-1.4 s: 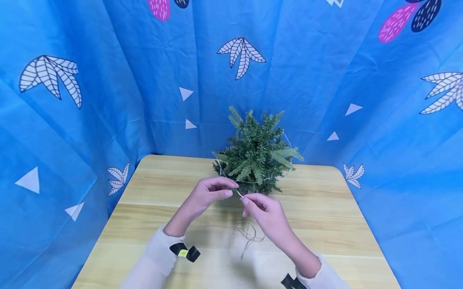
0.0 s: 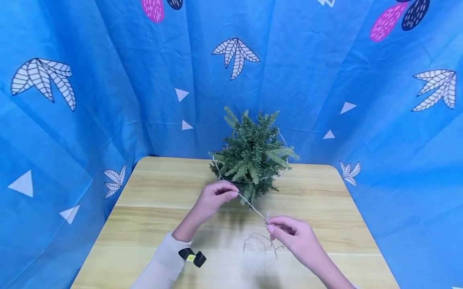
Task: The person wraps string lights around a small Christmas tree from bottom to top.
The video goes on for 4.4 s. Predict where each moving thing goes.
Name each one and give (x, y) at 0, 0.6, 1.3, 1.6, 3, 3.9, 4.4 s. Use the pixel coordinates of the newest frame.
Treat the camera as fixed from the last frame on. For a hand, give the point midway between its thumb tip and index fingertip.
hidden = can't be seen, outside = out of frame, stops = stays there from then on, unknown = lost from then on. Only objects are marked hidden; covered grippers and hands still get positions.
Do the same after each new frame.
white string lights: (247, 202) (277, 201) (286, 192) (295, 187) (311, 171) (315, 162) (311, 159)
left hand: (235, 194) (261, 198) (276, 190) (287, 187) (307, 169) (313, 159) (308, 153)
right hand: (265, 226) (281, 210) (294, 212) (306, 202) (310, 180) (313, 170) (312, 177)

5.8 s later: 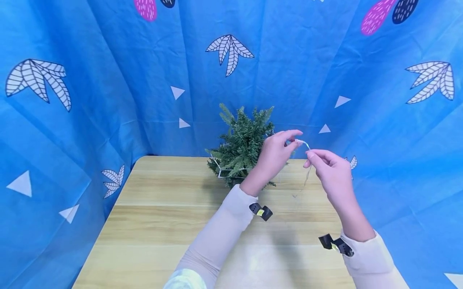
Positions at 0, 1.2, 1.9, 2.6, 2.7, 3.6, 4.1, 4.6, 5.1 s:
white string lights: (303, 143) (291, 124) (289, 118) (279, 127) (279, 129) (276, 143) (273, 143) (271, 144) (262, 147)
left hand: (300, 137) (285, 115) (280, 93) (263, 93) (260, 94) (249, 106) (248, 103) (255, 124) (243, 123)
right hand: (305, 154) (292, 144) (294, 158) (291, 160) (290, 160) (282, 154) (279, 153) (276, 150) (268, 158)

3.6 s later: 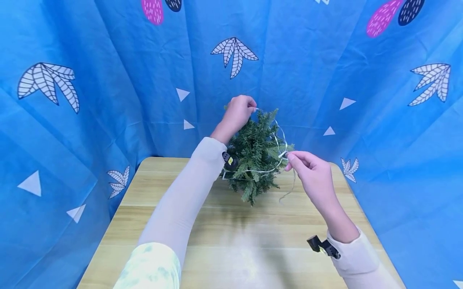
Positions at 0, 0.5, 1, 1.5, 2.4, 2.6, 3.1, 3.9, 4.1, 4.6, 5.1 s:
white string lights: (279, 144) (276, 145) (275, 146) (266, 149) (247, 151) (246, 152) (236, 161) (249, 163) (254, 162) (255, 158) (256, 156)
left hand: (254, 108) (252, 105) (260, 126) (247, 125) (218, 120) (217, 121) (220, 135) (238, 159) (237, 156) (237, 153) (238, 153)
right hand: (285, 156) (282, 155) (279, 152) (272, 159) (262, 172) (261, 173) (265, 172) (275, 160) (277, 160) (285, 156) (300, 153)

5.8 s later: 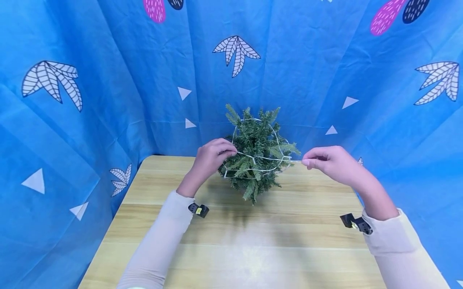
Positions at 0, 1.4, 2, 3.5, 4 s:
white string lights: (255, 157) (262, 144) (259, 141) stops
left hand: (233, 152) (243, 143) stops
right hand: (301, 163) (280, 108) (267, 101) (258, 147) (262, 148)

